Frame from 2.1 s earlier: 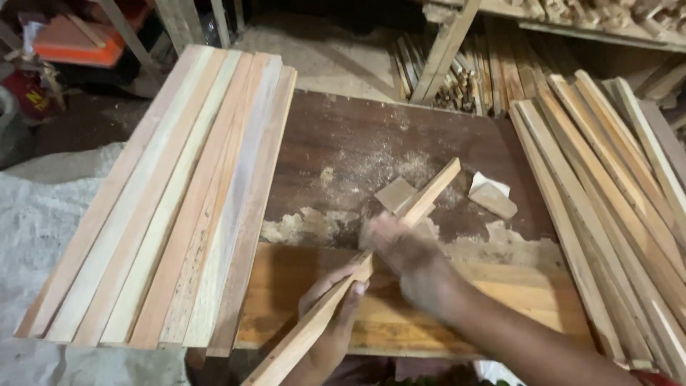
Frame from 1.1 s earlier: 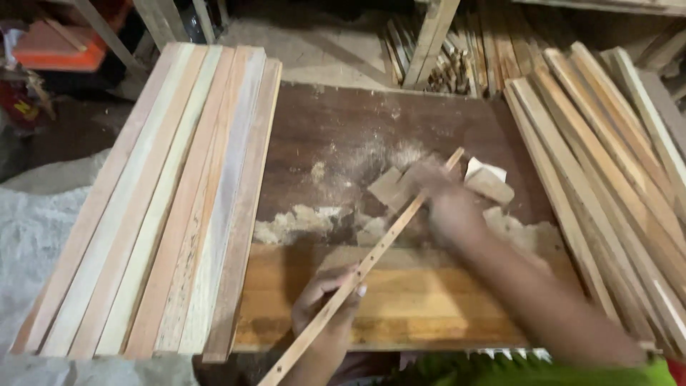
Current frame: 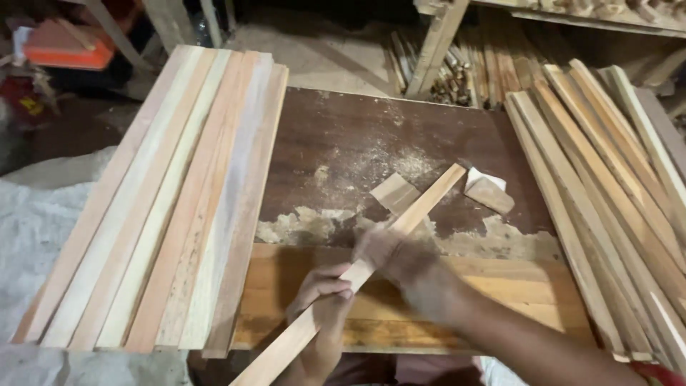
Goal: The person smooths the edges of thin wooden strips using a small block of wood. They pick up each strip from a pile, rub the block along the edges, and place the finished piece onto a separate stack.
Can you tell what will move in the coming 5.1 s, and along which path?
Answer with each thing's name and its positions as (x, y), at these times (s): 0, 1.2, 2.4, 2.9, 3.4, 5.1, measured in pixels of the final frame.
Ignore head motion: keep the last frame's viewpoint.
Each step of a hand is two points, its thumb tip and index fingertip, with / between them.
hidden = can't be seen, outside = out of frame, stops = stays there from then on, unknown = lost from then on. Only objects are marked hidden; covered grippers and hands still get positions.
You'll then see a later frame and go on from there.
pinkish wooden strip with holes: (352, 279) (346, 277) (356, 280) (357, 280) (362, 273) (215, 192)
small sandpaper piece: (370, 241) (414, 183) (446, 160) (440, 159) (432, 183) (437, 273)
left hand: (348, 289)/(349, 288) (345, 288)/(346, 265) (358, 292)/(350, 285) (361, 295)/(350, 285) (368, 293)/(361, 288) (363, 257)/(363, 258)
right hand: (396, 250)/(376, 235) (419, 194)/(405, 187) (462, 185)/(435, 157) (466, 186)/(440, 171) (444, 206)/(428, 189) (411, 282)/(404, 265)

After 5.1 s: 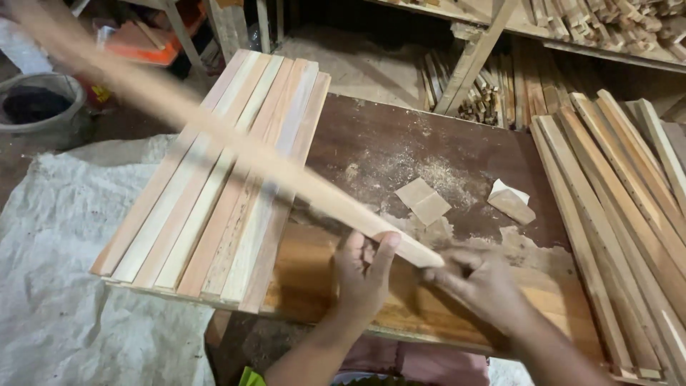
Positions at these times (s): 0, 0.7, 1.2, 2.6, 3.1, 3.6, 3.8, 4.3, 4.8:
pinkish wooden strip with holes: (273, 166) (376, 192) (393, 269) (368, 243) (364, 241) (376, 245) (382, 254) (390, 247) (387, 249)
small sandpaper piece: (456, 268) (441, 261) (463, 185) (438, 175) (408, 198) (388, 228) (481, 166) (441, 187) (413, 204)
left hand: (391, 237)/(390, 240) (387, 245)/(389, 239) (392, 280)/(382, 253) (353, 253)/(355, 244) (353, 252)/(358, 242) (372, 266)/(358, 263) (382, 271)/(373, 268) (381, 273)/(370, 271) (375, 282)/(364, 275)
right hand: (430, 272)/(425, 259) (444, 267)/(446, 255) (475, 203)/(455, 179) (442, 184)/(420, 182) (407, 216)/(403, 211) (401, 245)/(387, 224) (484, 184)/(459, 169) (447, 220)/(429, 189) (424, 230)/(402, 210)

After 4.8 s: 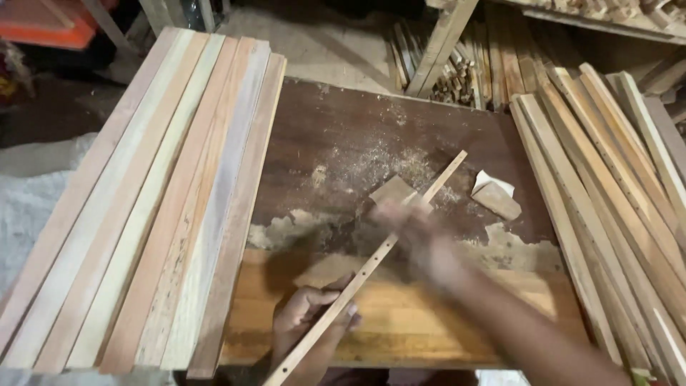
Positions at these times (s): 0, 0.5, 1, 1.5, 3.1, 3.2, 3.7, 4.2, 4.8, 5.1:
pinkish wooden strip with holes: (364, 273) (334, 290) (335, 282) (330, 287) (348, 269) (346, 273) (339, 282) (331, 287) stops
small sandpaper piece: (390, 210) (452, 170) (465, 165) (458, 163) (413, 167) (438, 155) (438, 174) (451, 181) (423, 206) (417, 200)
left hand: (352, 314)/(339, 308) (340, 302)/(338, 290) (330, 298)/(330, 276) (330, 297)/(331, 275) (336, 300)/(330, 286) (339, 302)/(331, 291) (329, 305)/(328, 287) (321, 307)/(326, 299) (328, 306)/(329, 298) (327, 311)/(331, 302)
right hand: (404, 239)/(378, 218) (455, 204)/(432, 163) (473, 192)/(449, 157) (471, 192)/(447, 156) (424, 177)/(399, 177) (469, 186)/(428, 149) (457, 205)/(429, 168) (453, 211)/(437, 179) (421, 205)/(417, 195) (414, 213)/(407, 209)

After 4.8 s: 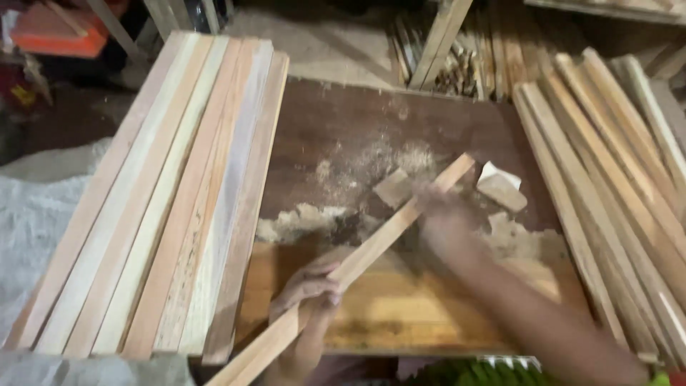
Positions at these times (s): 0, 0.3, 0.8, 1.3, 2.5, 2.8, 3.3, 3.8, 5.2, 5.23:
pinkish wooden strip with holes: (343, 274) (342, 276) (309, 263) (269, 207) (249, 201) stops
yellowish wooden strip: (613, 182) (613, 182) (613, 182) (613, 182) (613, 182) (613, 182) (613, 182) (436, 164) (380, 294) (377, 293)
small sandpaper piece: (427, 198) (421, 194) (420, 176) (326, 153) (393, 215) (538, 232) (654, 346) (504, 377) (438, 261) (438, 261)
left hand: (338, 292)/(339, 285) (338, 296)/(341, 288) (306, 305)/(303, 291) (221, 373)/(199, 361) (335, 353)/(335, 340) outside (492, 304)/(548, 318) (499, 289)/(486, 269) (384, 327)/(363, 263) (376, 320)/(362, 265)
right hand: (425, 197)/(420, 188) (418, 206)/(412, 203) (424, 152)/(409, 154) (294, 113)/(308, 137) (364, 179)/(375, 169) (525, 222)/(539, 212) (657, 296)/(674, 297) (493, 315)/(491, 317) (458, 273)/(450, 225) (454, 271)/(449, 224)

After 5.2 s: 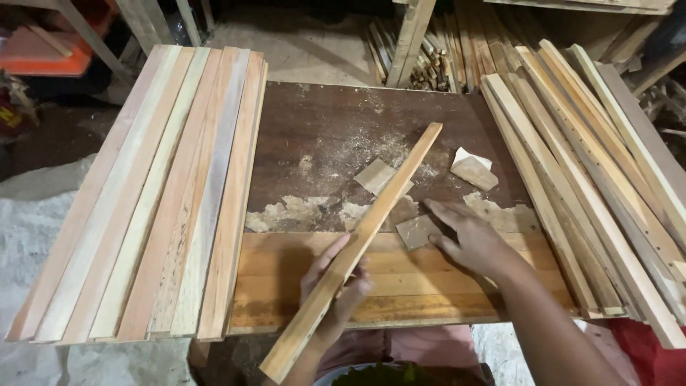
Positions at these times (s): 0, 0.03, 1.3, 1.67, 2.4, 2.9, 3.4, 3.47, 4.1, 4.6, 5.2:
yellowish wooden strip: (356, 247) (353, 247) (339, 216) (326, 219) (362, 204) (367, 215) (367, 216) (365, 211) (357, 223) (354, 252) (371, 240)
small sandpaper piece: (418, 232) (418, 231) (371, 229) (413, 171) (361, 223) (360, 216) (389, 180) (359, 216) (356, 222) (395, 188) (387, 216)
left hand: (365, 283)/(346, 233) (358, 277)/(345, 235) (351, 279)/(349, 257) (356, 269)/(346, 250) (346, 264)/(342, 253) (343, 267)/(336, 252) (344, 266)/(340, 253) (344, 268)/(338, 254) (345, 271)/(340, 258) (360, 279)/(354, 260) (367, 286)/(359, 281)
right hand: (436, 240)/(427, 197) (433, 239)/(426, 197) (384, 245)/(373, 232) (433, 192)/(404, 163) (390, 251)/(358, 222) (374, 217)/(363, 227) (421, 197)/(391, 162) (367, 227)/(354, 201) (371, 243)/(352, 231) (400, 187)/(387, 199) (420, 224)/(391, 200)

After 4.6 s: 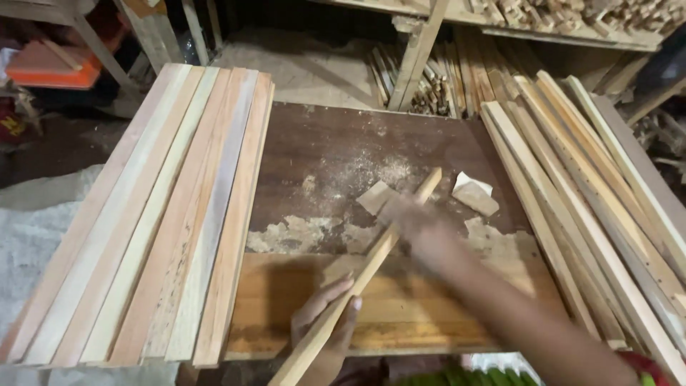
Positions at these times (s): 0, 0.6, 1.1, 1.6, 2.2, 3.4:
yellowish wooden strip: (359, 281) (370, 285) (355, 286) (374, 281) (362, 274) (327, 314)
small sandpaper piece: (393, 209) (385, 236) (419, 199) (435, 195) (420, 193) (381, 215)
left hand: (358, 300)/(352, 280) (365, 307)/(357, 302) (357, 308)/(352, 295) (377, 327)/(359, 302) (360, 293)/(356, 292) (357, 298)/(344, 283)
right hand: (399, 208)/(385, 219) (417, 244)/(390, 220) (440, 211)/(413, 197) (450, 217)/(431, 191) (433, 221)/(408, 193) (399, 230)/(376, 208)

